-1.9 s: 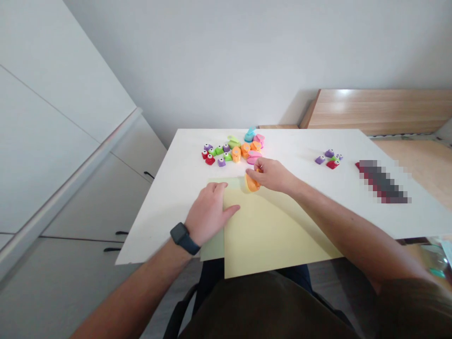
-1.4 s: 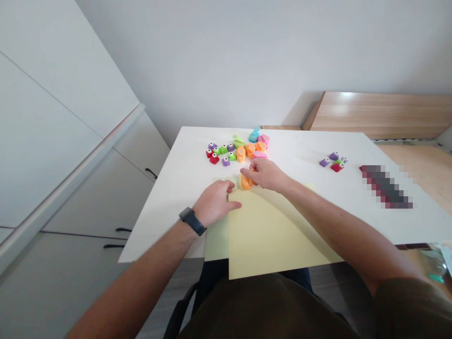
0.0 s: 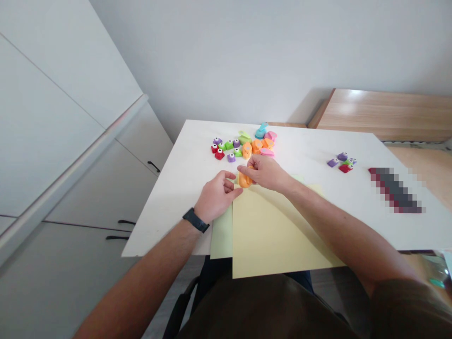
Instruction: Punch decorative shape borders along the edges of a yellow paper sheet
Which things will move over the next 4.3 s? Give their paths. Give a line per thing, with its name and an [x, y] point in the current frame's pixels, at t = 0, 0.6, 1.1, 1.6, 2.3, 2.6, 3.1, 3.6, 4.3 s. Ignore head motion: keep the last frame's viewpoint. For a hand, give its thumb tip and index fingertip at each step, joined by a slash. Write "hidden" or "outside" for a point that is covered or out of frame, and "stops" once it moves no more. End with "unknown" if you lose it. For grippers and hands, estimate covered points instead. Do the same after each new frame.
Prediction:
orange craft punch: [244, 180] [241, 186] [241, 188] [241, 188] [240, 189] [240, 188] [242, 193] [240, 195] [242, 190]
left hand: [242, 190]/[236, 180] [237, 192]/[232, 179] [236, 190]/[230, 179] [234, 191]/[231, 180] [233, 185]/[230, 179] [233, 171]/[233, 169] [257, 157]/[251, 166] [257, 163]/[250, 170] [260, 154]/[252, 173]
right hand: [238, 167]/[251, 172] [234, 173]/[247, 178] [234, 175]/[246, 180] [233, 176]/[244, 180] [234, 175]/[241, 180] [242, 171]/[248, 179] [284, 171]/[289, 177] [297, 167]/[300, 174] [288, 180]/[290, 182]

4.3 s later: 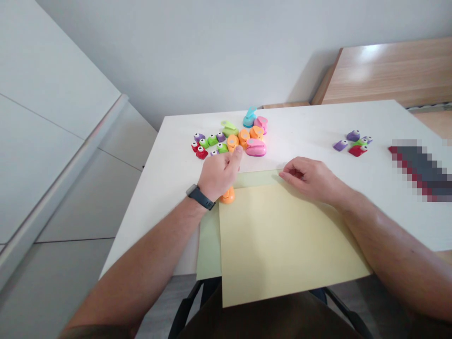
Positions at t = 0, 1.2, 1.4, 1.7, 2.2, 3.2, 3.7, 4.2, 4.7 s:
orange craft punch: [227, 195] [217, 181] [215, 178] [217, 178] [225, 182] [234, 188] stops
left hand: [242, 149]/[237, 173] [225, 186]/[223, 172] [224, 182]/[220, 167] [225, 180]/[220, 167] [235, 188]/[229, 170] [239, 181]/[239, 173] [240, 182]/[240, 172] [240, 183]/[239, 171] [241, 184]/[240, 176]
right hand: [283, 176]/[286, 177] [281, 183]/[283, 180] stops

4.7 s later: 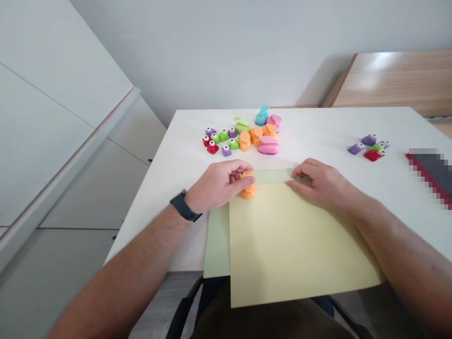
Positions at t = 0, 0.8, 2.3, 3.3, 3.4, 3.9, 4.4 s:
left hand: [254, 180]/[253, 173] [258, 148]/[253, 164] [277, 157]/[260, 171] [270, 156]/[257, 169] [271, 156]/[257, 170] [274, 144]/[261, 167] [260, 176]/[247, 179]

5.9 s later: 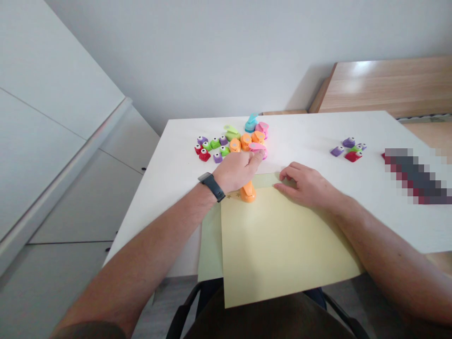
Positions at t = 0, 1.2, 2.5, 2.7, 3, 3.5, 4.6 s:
orange craft punch: [247, 191] [248, 196] [246, 186] [246, 184] [243, 181] [242, 177] [256, 184]
left hand: [266, 152]/[255, 174] [266, 166]/[255, 176] [261, 190]/[251, 177] [255, 196]/[252, 177] [251, 189]/[246, 168] [250, 182]/[243, 165] [265, 194]/[263, 173]

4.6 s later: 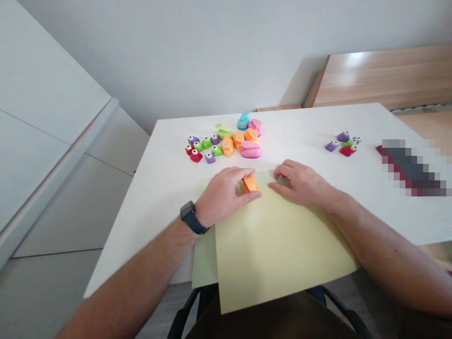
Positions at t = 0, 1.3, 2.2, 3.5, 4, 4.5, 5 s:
left hand: [259, 194]/[257, 172] [260, 201]/[256, 172] [271, 158]/[259, 172] [270, 158]/[258, 172] [252, 157]/[246, 171] [237, 198]/[235, 192] [235, 194]/[233, 196]
right hand: [274, 185]/[276, 180] [274, 186]/[277, 180] [275, 186]/[278, 180] [274, 186]/[277, 181] [274, 186]/[277, 180] [267, 189]/[272, 178] [250, 189]/[260, 188]

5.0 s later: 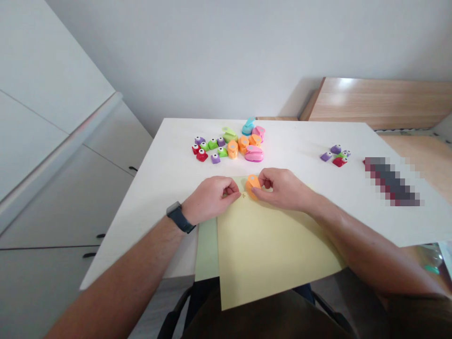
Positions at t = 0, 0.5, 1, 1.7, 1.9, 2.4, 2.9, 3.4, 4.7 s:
right hand: [255, 189]/[263, 189] [262, 188]/[270, 190] [263, 187]/[273, 190] [260, 184]/[259, 179] [260, 184]/[260, 179] [257, 185]/[257, 180] [257, 178]/[255, 177] [257, 178]/[254, 178] [254, 173]/[261, 179]

